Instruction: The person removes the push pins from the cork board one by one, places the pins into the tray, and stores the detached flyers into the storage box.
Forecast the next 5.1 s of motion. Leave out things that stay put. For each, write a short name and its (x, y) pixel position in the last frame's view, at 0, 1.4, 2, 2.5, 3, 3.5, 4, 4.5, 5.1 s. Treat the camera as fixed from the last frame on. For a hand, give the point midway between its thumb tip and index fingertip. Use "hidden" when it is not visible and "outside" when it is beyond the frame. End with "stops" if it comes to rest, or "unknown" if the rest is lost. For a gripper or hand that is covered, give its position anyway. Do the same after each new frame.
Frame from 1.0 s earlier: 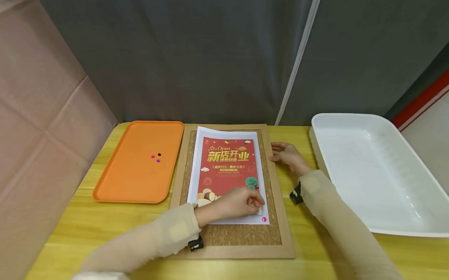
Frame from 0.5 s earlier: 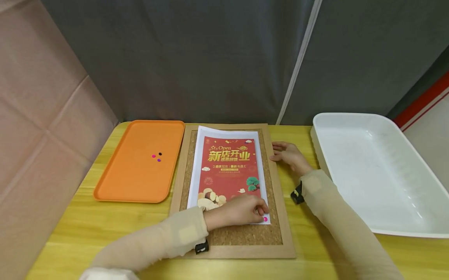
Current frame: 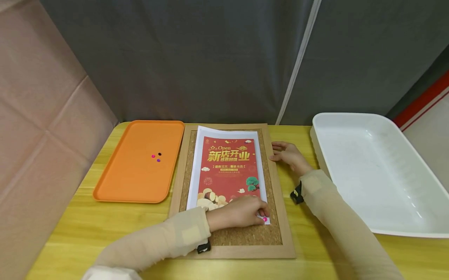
pink push pin: (265, 219) (265, 219) (265, 220) (265, 219) (265, 219) (265, 219) (267, 218) (257, 198) (200, 165)
left hand: (267, 223) (268, 224) (269, 225) (268, 224) (267, 225) (268, 225) (270, 223) (260, 201) (201, 168)

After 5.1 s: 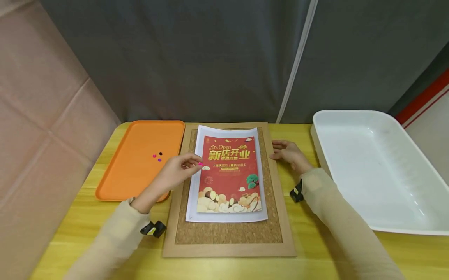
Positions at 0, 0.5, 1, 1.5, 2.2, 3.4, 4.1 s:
pink push pin: (200, 163) (174, 159) (163, 162) (163, 164) hidden (163, 165) (163, 165)
left hand: (201, 166) (173, 161) (162, 163) (162, 166) (166, 160) (193, 166) (194, 169)
right hand: (272, 148) (272, 148) (272, 148) (272, 148) (272, 148) (262, 157) (262, 171)

